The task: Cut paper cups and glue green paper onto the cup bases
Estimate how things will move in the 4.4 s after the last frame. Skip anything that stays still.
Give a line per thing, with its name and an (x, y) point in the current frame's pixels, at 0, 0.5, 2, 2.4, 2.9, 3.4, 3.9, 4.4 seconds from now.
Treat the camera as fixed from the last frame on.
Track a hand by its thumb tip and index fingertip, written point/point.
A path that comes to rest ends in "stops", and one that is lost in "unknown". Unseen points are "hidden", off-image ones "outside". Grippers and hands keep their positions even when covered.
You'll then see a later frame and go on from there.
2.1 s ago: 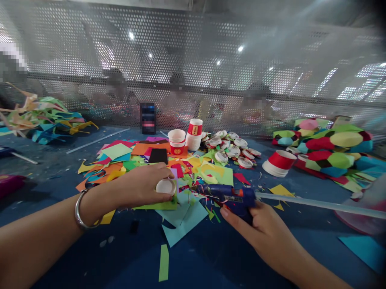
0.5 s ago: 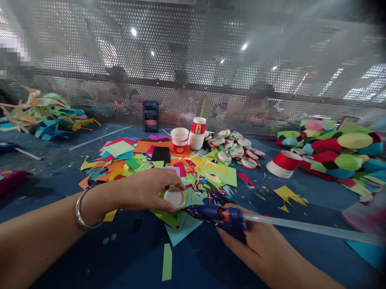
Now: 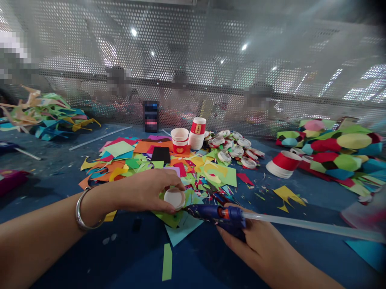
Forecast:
blue hot glue gun: (222, 215) (222, 214) (227, 204) (227, 205) (227, 205) (227, 208) (226, 214) (223, 220)
left hand: (176, 213)/(184, 193) (176, 211)/(184, 194) (182, 221)/(183, 201) (178, 214)/(186, 192) (176, 215)/(186, 188) (177, 206)/(183, 200) (176, 205)/(186, 194) (176, 205)/(186, 196)
right hand: (223, 227)/(220, 231) (222, 225)/(219, 231) (223, 217)/(215, 217) (223, 219)/(216, 218) (223, 219)/(213, 211) (223, 221)/(211, 210) (225, 226)/(216, 224) (223, 230)/(217, 230)

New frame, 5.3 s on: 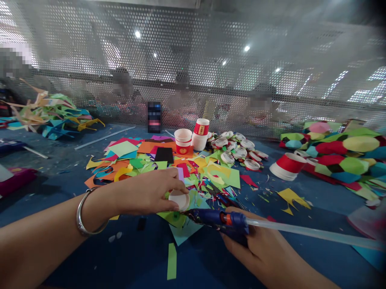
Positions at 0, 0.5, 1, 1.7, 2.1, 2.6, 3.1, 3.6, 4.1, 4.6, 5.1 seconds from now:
right hand: (227, 231)/(225, 233) (228, 230)/(223, 230) (230, 227)/(223, 226) (227, 232)/(225, 236) (226, 232)/(223, 235) (226, 232)/(227, 239) (227, 235)/(230, 243) (226, 234)/(226, 241) (227, 231)/(230, 238) (227, 231)/(231, 238) (224, 231)/(228, 240)

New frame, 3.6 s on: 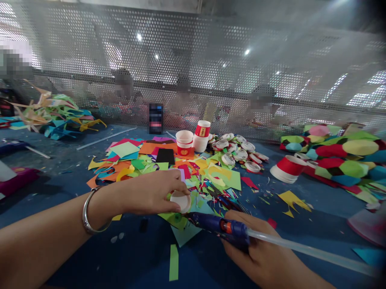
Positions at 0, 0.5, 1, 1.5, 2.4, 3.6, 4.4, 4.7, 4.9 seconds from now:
blue hot glue gun: (226, 227) (228, 226) (230, 227) (225, 229) (230, 224) (230, 218) (234, 214) (231, 219) (228, 222)
green paper sheet: (177, 219) (178, 219) (177, 219) (177, 219) (177, 219) (178, 220) (176, 217) (180, 211) (180, 211)
left hand: (182, 209)/(189, 198) (180, 208)/(189, 200) (181, 208)/(189, 200) (181, 208)/(190, 199) (181, 208)/(189, 201) (185, 210)/(190, 201) (180, 210)/(191, 192) stops
right hand: (228, 236)/(227, 243) (228, 233)/(231, 240) (229, 233)/(232, 240) (226, 233)/(229, 242) (231, 230)/(234, 237) (231, 226)/(230, 228) (233, 222)/(232, 225) (232, 226)/(235, 232) (230, 228)/(234, 235)

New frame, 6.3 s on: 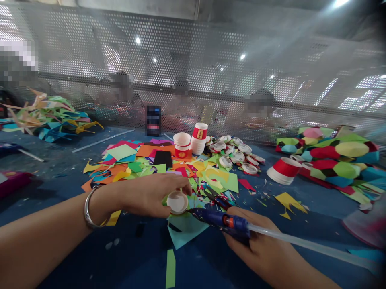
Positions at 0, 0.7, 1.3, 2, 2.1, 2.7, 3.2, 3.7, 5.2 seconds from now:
blue hot glue gun: (227, 222) (226, 223) (227, 223) (239, 216) (238, 216) (229, 222) (227, 223) (227, 218) (234, 210)
white paper cup base: (177, 202) (176, 209) (177, 214) (177, 199) (176, 199) (178, 199) (179, 200) stops
green paper sheet: (179, 214) (171, 219) (170, 231) (192, 196) (192, 196) (194, 196) (196, 200) (194, 211) (196, 214)
left hand: (171, 212)/(191, 198) (181, 216)/(187, 195) (181, 225)/(184, 204) (174, 210)/(187, 193) (181, 213)/(186, 191) (177, 210)/(189, 193) (176, 211)/(190, 195) (167, 210)/(191, 198) (170, 206)/(191, 193)
right hand: (226, 229)/(229, 233) (228, 230)/(232, 236) (228, 231)/(234, 238) (233, 222)/(235, 226) (232, 222)/(233, 224) (229, 230)/(235, 236) (228, 231)/(234, 237) (227, 227)/(227, 229) (229, 220)/(223, 213)

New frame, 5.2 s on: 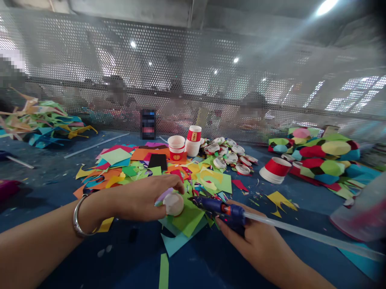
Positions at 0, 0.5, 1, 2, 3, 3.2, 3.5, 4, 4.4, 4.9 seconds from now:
blue hot glue gun: (224, 210) (254, 189) (241, 193) hidden (234, 167) stops
white paper cup base: (174, 204) (172, 204) (173, 199) (181, 180) (172, 171) (172, 171) (173, 170) (176, 171) (176, 172) (183, 180)
green paper sheet: (188, 217) (188, 214) (192, 208) (195, 184) (181, 162) (180, 161) (180, 160) (182, 160) (181, 161) (190, 166)
small scissors: hidden (220, 207) (220, 207) hidden (205, 186) (208, 174) (208, 172) (202, 175) (204, 171) (201, 181)
left hand: (163, 209)/(183, 196) (165, 221)/(182, 198) (168, 210)/(183, 190) (178, 193)/(184, 159) (176, 170)/(171, 172) (177, 170)/(175, 171) (179, 168)/(181, 170) (182, 172)/(181, 175) (182, 172)/(183, 172) (191, 179)/(191, 178)
right hand: (221, 221)/(215, 214) (248, 201)/(253, 213) (247, 192)/(241, 187) (205, 178)/(207, 188) (212, 195)/(215, 197) (213, 178)/(218, 187) (210, 174)/(212, 185) (204, 178)/(208, 192) (206, 172)/(206, 184) (203, 176)/(205, 196)

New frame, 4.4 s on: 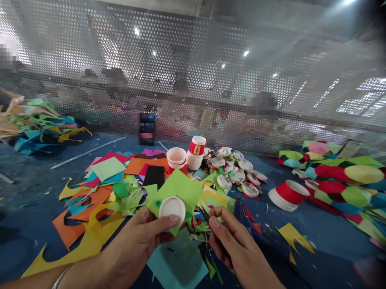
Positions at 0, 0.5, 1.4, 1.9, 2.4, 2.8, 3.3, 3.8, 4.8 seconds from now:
white paper cup base: (172, 213) (180, 226) (183, 233) (183, 233) (183, 235) (183, 235) (184, 237) stops
green paper sheet: (180, 195) (190, 205) (192, 207) (193, 207) (193, 209) (193, 209) stops
small scissors: (208, 218) (204, 238) (203, 242) (202, 242) (203, 245) hidden hidden hidden hidden
left hand: (179, 216)/(181, 210) (190, 231)/(191, 220) (193, 241)/(191, 230) (194, 241)/(190, 232) (194, 245)/(189, 237) (193, 245)/(189, 236) (194, 249)/(190, 235) (193, 250)/(191, 233) (192, 246)/(190, 234)
right hand: (210, 216)/(209, 227) (206, 224)/(207, 246) (205, 223)/(207, 253) (204, 223)/(210, 254) (203, 225)/(209, 253) (203, 225)/(211, 259) (202, 226)/(217, 264) (203, 226)/(218, 263) (203, 225)/(215, 261)

